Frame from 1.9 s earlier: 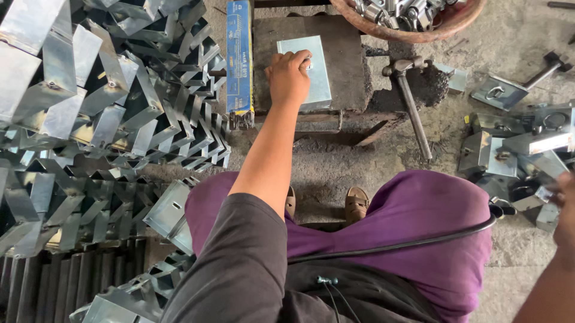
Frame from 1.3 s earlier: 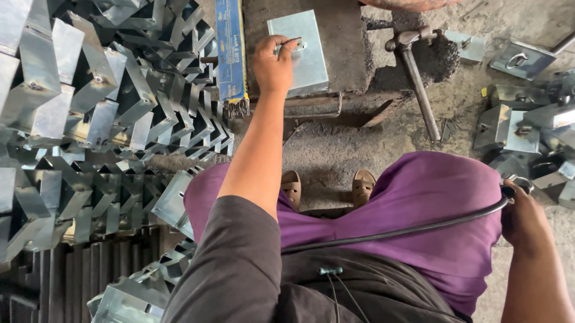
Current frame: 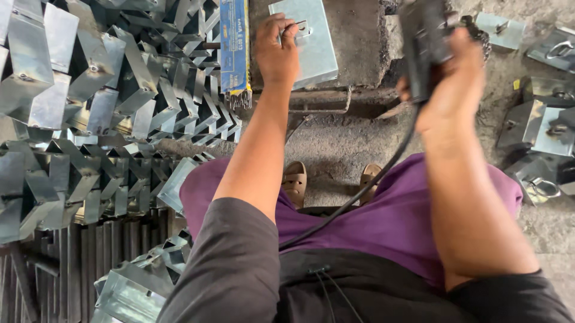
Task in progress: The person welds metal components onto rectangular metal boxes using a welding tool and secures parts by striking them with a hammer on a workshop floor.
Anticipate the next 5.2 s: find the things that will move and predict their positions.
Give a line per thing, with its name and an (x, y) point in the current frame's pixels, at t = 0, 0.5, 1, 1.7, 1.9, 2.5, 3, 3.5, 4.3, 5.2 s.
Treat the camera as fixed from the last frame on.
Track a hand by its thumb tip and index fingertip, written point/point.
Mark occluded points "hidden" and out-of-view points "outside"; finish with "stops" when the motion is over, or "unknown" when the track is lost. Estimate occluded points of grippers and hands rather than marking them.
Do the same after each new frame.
black welding electrode holder: (424, 45) (348, 55) (339, 53) (337, 54) (335, 55) (342, 49) (337, 54) (336, 55) (380, 46) (444, 59)
left hand: (294, 28)/(293, 25) (296, 21)/(276, 10) (301, 22)/(278, 10) (301, 16)/(278, 5) (302, 18)/(280, 9) (302, 18)/(279, 6) (303, 21)/(270, 5) (302, 21)/(271, 6) (301, 22)/(267, 5) (273, 7)/(259, 3)
right hand: (469, 32)/(429, 40) (344, 75)/(360, 53) (330, 77)/(352, 52) (325, 79)/(346, 52) (325, 79)/(348, 52) (333, 69)/(352, 47) (329, 75)/(350, 48) (327, 74)/(346, 50) (406, 31)/(377, 42) (425, 79)/(459, 50)

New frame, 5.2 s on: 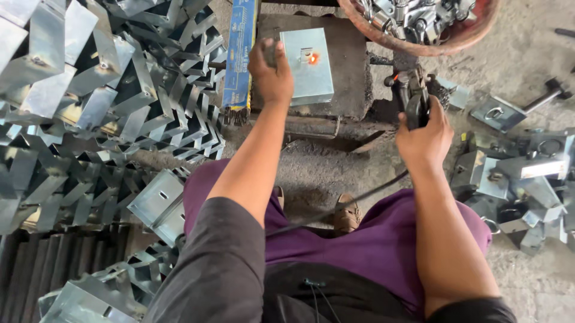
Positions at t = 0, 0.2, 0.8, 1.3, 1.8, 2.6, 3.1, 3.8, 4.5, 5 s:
galvanized metal box with ring fitting: (305, 66) (305, 66) (305, 66) (305, 66) (305, 66) (305, 66) (305, 66) (307, 71) (296, 54) (304, 71)
black welding electrode holder: (417, 100) (426, 103) (448, 133) (437, 133) (399, 161) (393, 175) (413, 150) (416, 171) (463, 166) (472, 163)
thin welding rod: hidden hidden hidden (147, 231) (282, 219) (293, 213) (324, 151) hidden hidden (449, 79)
left hand: (281, 45)/(268, 40) (238, 80)/(228, 79) (232, 128)/(221, 123) (99, 230)/(96, 239) (332, 193)/(330, 186) (369, 189)/(374, 182) (326, 161)/(337, 155) (324, 101)/(320, 88) (298, 87)/(286, 83) (276, 122)/(324, 114)
right hand: (402, 115)/(428, 95) (413, 117)/(431, 103) (431, 140)/(441, 131) (421, 147)/(433, 127) (389, 176)/(401, 147) (389, 190)/(398, 162) (398, 172)/(407, 154) (425, 159)/(422, 154) (462, 153)/(464, 154) (470, 154)/(474, 152)

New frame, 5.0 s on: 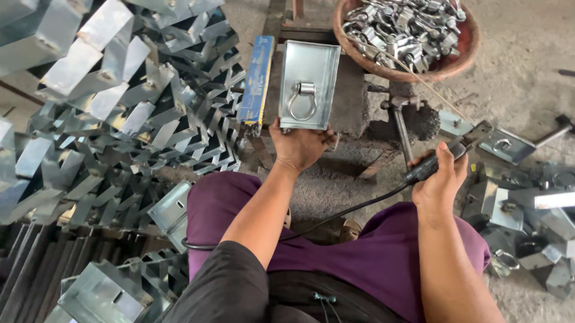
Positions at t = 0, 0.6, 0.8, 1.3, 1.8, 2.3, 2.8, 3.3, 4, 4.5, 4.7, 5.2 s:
galvanized metal box with ring fitting: (308, 85) (320, 95) (317, 90) (315, 90) (317, 89) (315, 90) (314, 86) (310, 86) (317, 83) stops
black welding electrode holder: (447, 154) (426, 154) (420, 152) (418, 144) (421, 154) (410, 158) (388, 162) (406, 149) (427, 138) (421, 151) stops
thin welding rod: (422, 83) (390, 94) (383, 93) (379, 92) (380, 91) (372, 99) (357, 109) (378, 76) (390, 92) (382, 91) (381, 94) (384, 95)
left hand: (279, 116)/(320, 112) (286, 117)/(287, 72) (281, 114)/(283, 72) (282, 114)/(282, 75) (283, 111)/(283, 73) (284, 112)/(282, 72) (284, 111)/(282, 74) (283, 109)/(280, 64) (285, 109)/(282, 71) stops
right hand: (443, 145)/(448, 145) (401, 151)/(432, 140) (393, 150)/(428, 135) (392, 143)/(422, 122) (392, 152)/(423, 141) (385, 156)/(413, 139) (365, 166)/(398, 146) (388, 137)/(415, 128) (399, 145)/(423, 133) (406, 141)/(425, 131) (409, 145)/(424, 135) (409, 145)/(425, 135)

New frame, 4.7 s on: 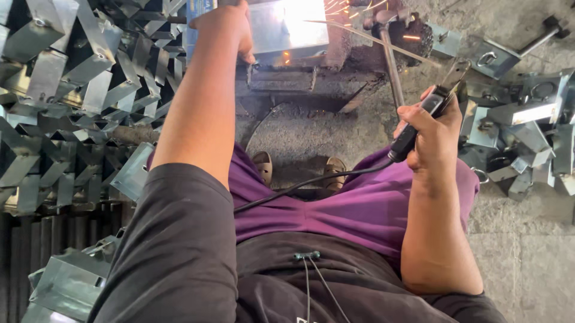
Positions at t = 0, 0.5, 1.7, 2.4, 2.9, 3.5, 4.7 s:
black welding electrode holder: (426, 117) (427, 115) (269, 163) (242, 152) (246, 152) (250, 152) (258, 153)
thin welding rod: (377, 40) (381, 41) (252, 85) (233, 94) (238, 92) (242, 90) (251, 93)
left hand: (252, 60)/outside (253, 60)/(244, 1) (197, 47)/(192, 45) (189, 39)/(185, 35) (189, 37)/(188, 35) (194, 38)/(191, 35) (195, 37)/(194, 35)
right hand: (410, 109)/(428, 95) (410, 108)/(430, 94) (262, 181)/(274, 139) (242, 171)/(247, 134) (250, 173)/(253, 134) (256, 173)/(261, 138) (265, 175)/(272, 143)

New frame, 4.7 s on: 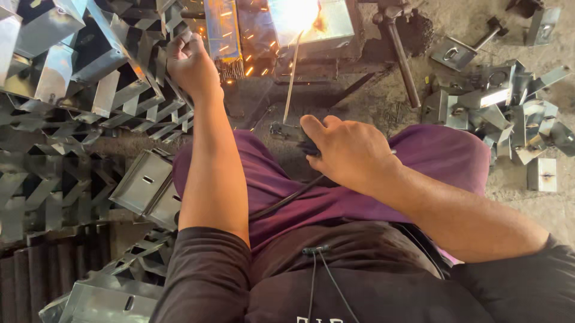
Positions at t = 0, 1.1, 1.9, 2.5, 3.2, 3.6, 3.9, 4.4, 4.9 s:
galvanized metal box with ring fitting: (313, 20) (313, 20) (369, 24) (573, 145) hidden hidden hidden hidden hidden
black welding electrode holder: (301, 139) (458, 104) (415, 161) (413, 165) hidden hidden hidden hidden hidden
thin welding rod: (291, 79) (438, 8) (378, 108) hidden hidden hidden hidden hidden hidden
slotted galvanized metal box: (167, 205) hidden hidden hidden hidden (162, 223) (154, 226) (110, 222) (192, 120)
left hand: (194, 37)/(190, 35) (256, 56)/(226, 10) (342, 64)/(376, 18) (467, 141)/(508, 102) (139, 138)/(116, 135) (147, 222)/(136, 223) (172, 232)/(167, 228) (157, 221)/(151, 218) (160, 113)/(165, 119)
right hand: (310, 160)/(316, 127) (478, 79)/(476, 72) (428, 159)/(420, 172) (424, 160)/(419, 171) (362, 50)/(369, 61) (243, 111)/(246, 110) (229, 140)/(230, 134) (269, 111)/(271, 111) (400, 55)/(398, 57)

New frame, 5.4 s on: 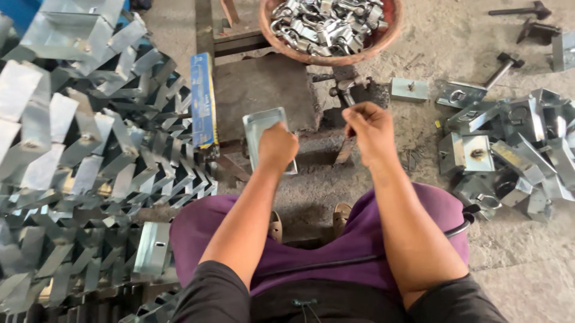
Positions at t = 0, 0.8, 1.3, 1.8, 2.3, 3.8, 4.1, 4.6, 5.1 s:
black welding electrode holder: hidden hidden hidden hidden hidden hidden hidden (498, 201) (437, 124)
slotted galvanized metal box: (268, 136) (258, 143) (258, 143) (258, 143) (265, 146) (250, 120) (258, 119) (256, 116) (256, 113)
steel ring fitting: hidden hidden hidden (304, 114) (261, 132) (250, 113) (256, 111) (255, 105) (255, 103)
metal-handled hammer: (347, 97) (347, 97) (347, 97) (347, 97) (347, 104) (354, 114) (354, 121) stops
left hand: (290, 134)/(286, 136) (380, 34)/(376, 10) (383, 18)/(376, 6) (295, 92)/(297, 99) (255, 113)/(253, 114) (254, 125)/(246, 112) (256, 112)/(252, 105) (255, 105)/(250, 102) (250, 102)/(247, 94)
right hand: (347, 111)/(347, 114) (346, 124)/(346, 120) (356, 110)/(360, 106) (317, 138)/(321, 131) (347, 128)/(359, 105) (359, 135)/(368, 118) (438, 170)/(461, 159) (484, 193)/(473, 199) (457, 114)/(438, 110)

